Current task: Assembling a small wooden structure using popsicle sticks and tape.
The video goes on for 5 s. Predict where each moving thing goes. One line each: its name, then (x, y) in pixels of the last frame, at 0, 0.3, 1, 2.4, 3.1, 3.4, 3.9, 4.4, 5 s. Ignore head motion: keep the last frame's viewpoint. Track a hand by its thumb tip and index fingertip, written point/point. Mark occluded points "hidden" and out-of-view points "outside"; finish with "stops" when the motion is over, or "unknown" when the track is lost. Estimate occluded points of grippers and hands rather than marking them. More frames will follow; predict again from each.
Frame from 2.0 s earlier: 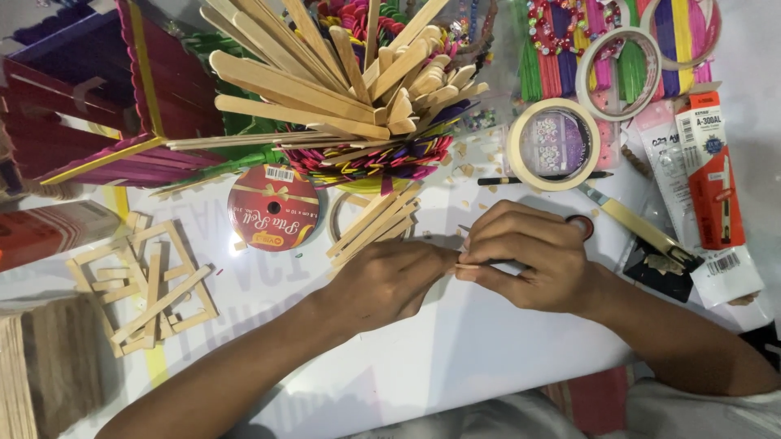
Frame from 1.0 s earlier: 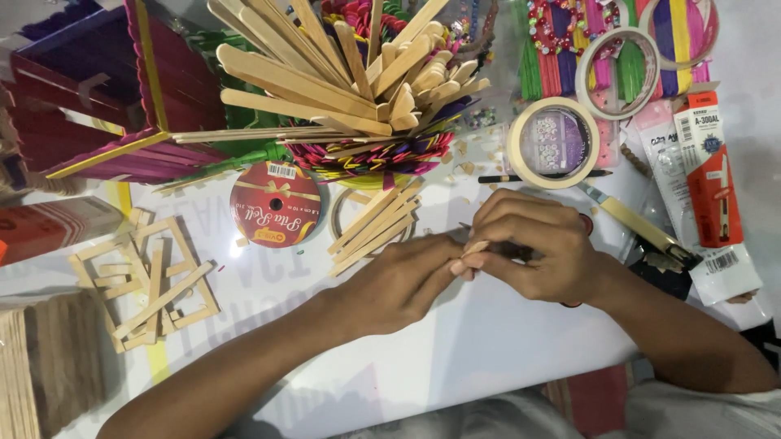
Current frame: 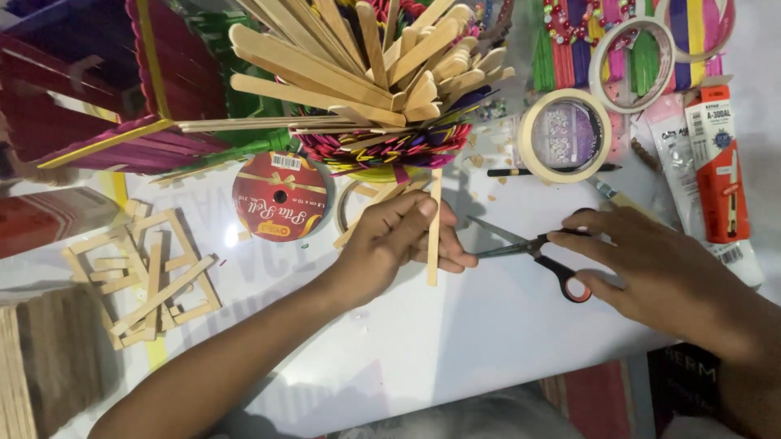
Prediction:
black scissors with red-lined handles: (537, 246) (540, 247) (593, 300) (534, 281) (527, 278) (527, 282) (529, 284) (558, 257) (588, 234)
trimmed wooden popsicle stick: (434, 227) (433, 231) (475, 238) (488, 255) (487, 251) (491, 264) (494, 268) (461, 282) (464, 292)
left hand: (430, 204)/(454, 227) (427, 206)/(451, 227) (452, 252)/(466, 269) (467, 269)/(500, 240) (459, 264)/(494, 245) (461, 275)/(500, 259) (468, 278)/(498, 261) (418, 283)/(448, 284) (435, 300)/(456, 276)
right hand: (580, 281)/(555, 239) (570, 284)/(551, 242) (594, 355)/(582, 274) (539, 335)/(520, 271) (527, 334)/(518, 267) (533, 336)/(510, 270) (524, 338)/(520, 278) (594, 296)/(594, 290) (397, 257)/(375, 200)

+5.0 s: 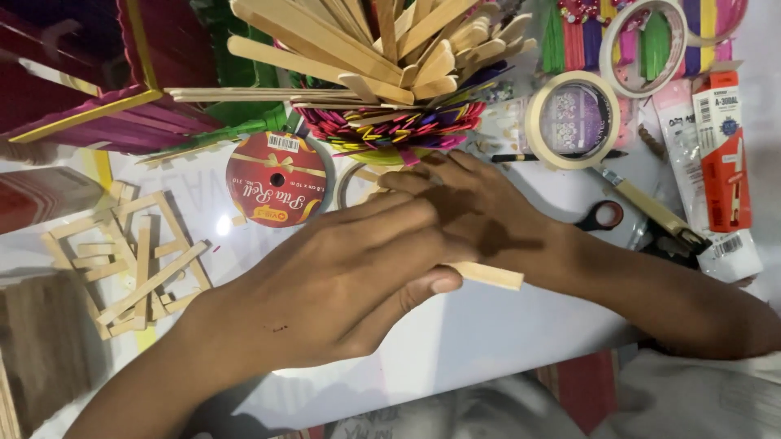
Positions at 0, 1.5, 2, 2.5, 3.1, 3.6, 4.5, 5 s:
trimmed wooden popsicle stick: (478, 273) (458, 211) (459, 210) (454, 202) (468, 221) (464, 217) (468, 230) (478, 235)
small bunch of wooden popsicle sticks: (386, 183) (472, 199) (495, 193) (556, 138) (503, 204) (500, 222) (482, 221) (491, 226)
left hand: (448, 281)/(469, 257) (456, 211)/(470, 199) (464, 214)/(468, 206) (459, 212)/(445, 215) (472, 226)/(474, 223) (469, 224)/(474, 211) (474, 228)/(481, 221) (480, 239)/(486, 228)
right hand: (399, 241)/(375, 181) (464, 219)/(472, 216) (481, 210)/(491, 211) (519, 175)/(522, 164) (475, 227)/(480, 214) (471, 222)/(471, 221) (466, 220)/(474, 218) (463, 235)/(479, 237)

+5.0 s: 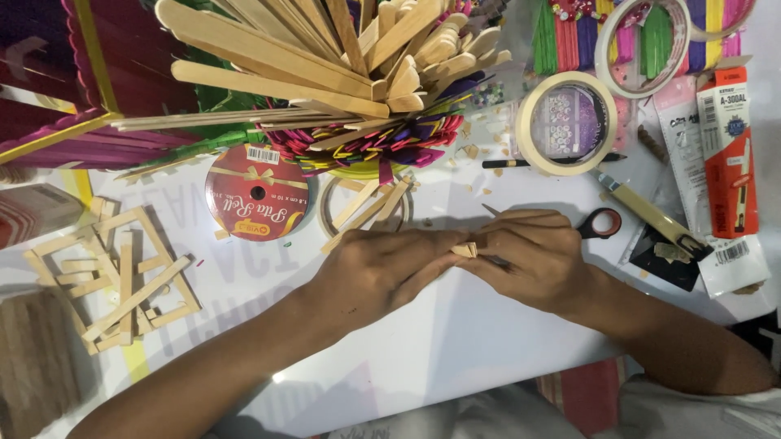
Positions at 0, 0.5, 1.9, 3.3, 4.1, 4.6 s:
black scissors with red-lined handles: (586, 227) (586, 227) (586, 227) (549, 240) (568, 266) (548, 321)
trimmed wooden popsicle stick: (464, 250) (473, 268) (469, 266) (459, 262) (452, 268) (442, 358)
small bunch of wooden popsicle sticks: (469, 250) hidden (471, 268) (459, 262) (452, 268) (442, 358)
left hand: (464, 257)/(470, 245) (471, 262)/(464, 259) (469, 264)/(465, 255) (456, 279)/(458, 261) (446, 293)/(454, 281) (442, 379)/(455, 372)
right hand: (450, 248)/(466, 251) (464, 266)/(464, 259) (470, 271)/(465, 249) (585, 286)/(570, 231) (615, 303)/(587, 247) (579, 377)/(536, 304)

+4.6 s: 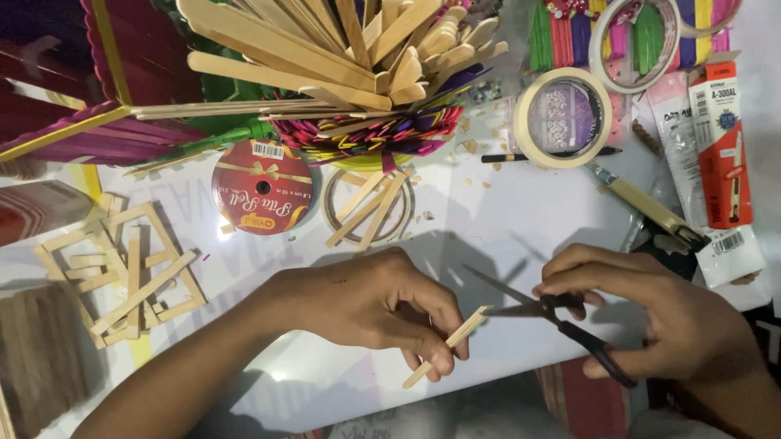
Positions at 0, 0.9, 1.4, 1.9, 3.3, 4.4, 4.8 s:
black scissors with red-lined handles: (549, 311) (526, 322) (524, 321) (523, 314) (545, 316) (537, 319) (536, 317)
trimmed wooden popsicle stick: (447, 346) (442, 352) (442, 351) (442, 346) (495, 305) stops
small bunch of wooden popsicle sticks: (447, 346) (442, 352) (442, 351) (442, 346) (495, 305) stops
left hand: (447, 365)/(459, 360) (442, 370)/(458, 368) (441, 368)/(461, 368) (444, 360)/(460, 360) (475, 323)/(475, 329) (471, 316)/(456, 337) (472, 319)/(504, 314)
right hand: (581, 365)/(537, 296) (566, 380)/(513, 311) (564, 378)/(511, 308) (559, 375)/(509, 304) (564, 379)/(518, 290) (555, 386)/(520, 274) (554, 384)/(501, 291)

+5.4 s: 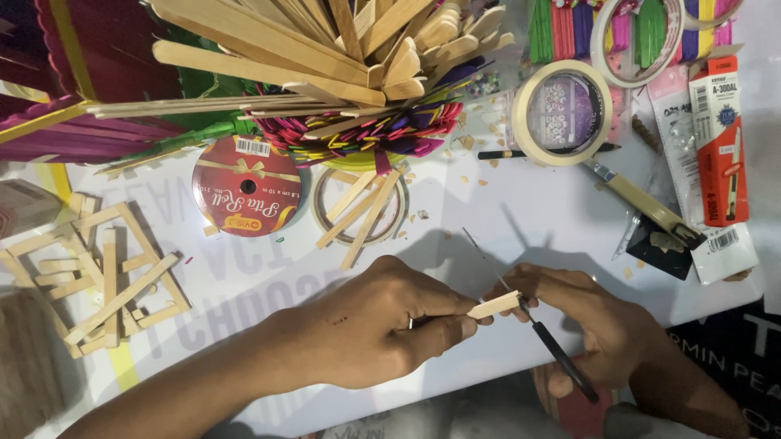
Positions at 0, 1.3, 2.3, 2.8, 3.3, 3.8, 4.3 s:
black scissors with red-lined handles: (532, 318) (534, 320) (543, 223) (526, 208) stops
trimmed wooden popsicle stick: (489, 306) (491, 307) (477, 284) (472, 274) (474, 282) (481, 271) (476, 258)
small bunch of wooden popsicle sticks: (489, 306) (491, 308) (476, 282) (473, 273) (475, 283) (480, 272) (475, 259)
left hand: (466, 325)/(477, 339) (469, 327)/(507, 324) (465, 286)/(490, 270) (453, 270)/(473, 261) (463, 272)/(448, 269) (459, 263)/(457, 257) (465, 262)/(447, 262)
right hand: (554, 386)/(516, 274) (548, 385)/(491, 300) (581, 267)/(564, 234) (473, 276)/(466, 260) (461, 285)/(458, 260) (465, 277)/(467, 256) (471, 261)/(460, 246)

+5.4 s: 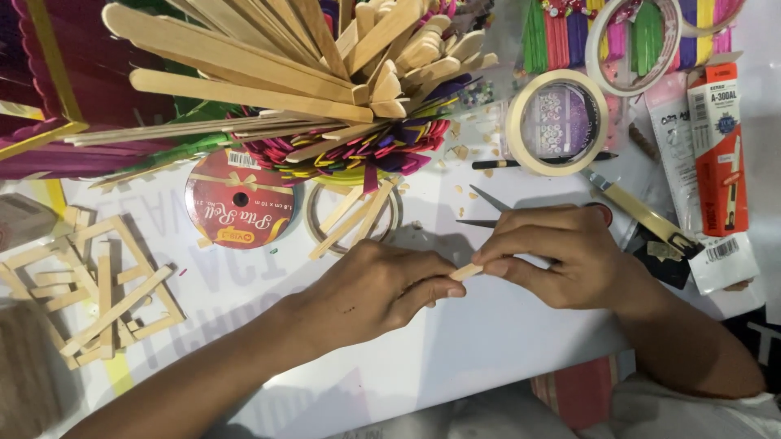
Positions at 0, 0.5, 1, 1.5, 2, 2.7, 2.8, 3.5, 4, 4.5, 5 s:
cream masking tape roll: (556, 121) (556, 121) (556, 121) (556, 121) (565, 122) (534, 219) (522, 233) (498, 230) (493, 220) (485, 219) (513, 237)
trimmed wooden popsicle stick: (465, 272) (452, 267) (446, 274) (445, 280) (475, 283) stops
small bunch of wooden popsicle sticks: (465, 272) (450, 265) (444, 273) (443, 276) (451, 276) (451, 276) (451, 276) (451, 276) (451, 276) hidden hidden
left hand: (457, 292)/(451, 284) (415, 268)/(417, 270) (411, 265)/(414, 279) (419, 271)/(421, 276) (429, 296)/(409, 268) (509, 263)/(515, 211) (492, 251)/(507, 202) (473, 242)/(504, 201) (462, 232)/(506, 207) (463, 235)/(512, 219) (493, 266)/(505, 223)
right hand: (482, 265)/(476, 255) (466, 266)/(468, 264) (447, 274)/(466, 280) (440, 275)/(459, 269) (527, 165)/(516, 137) (511, 253)/(548, 199) (515, 252)/(575, 214) (504, 260)/(524, 233) (520, 246)/(531, 233) (536, 248)/(531, 234) (567, 246)/(565, 234)

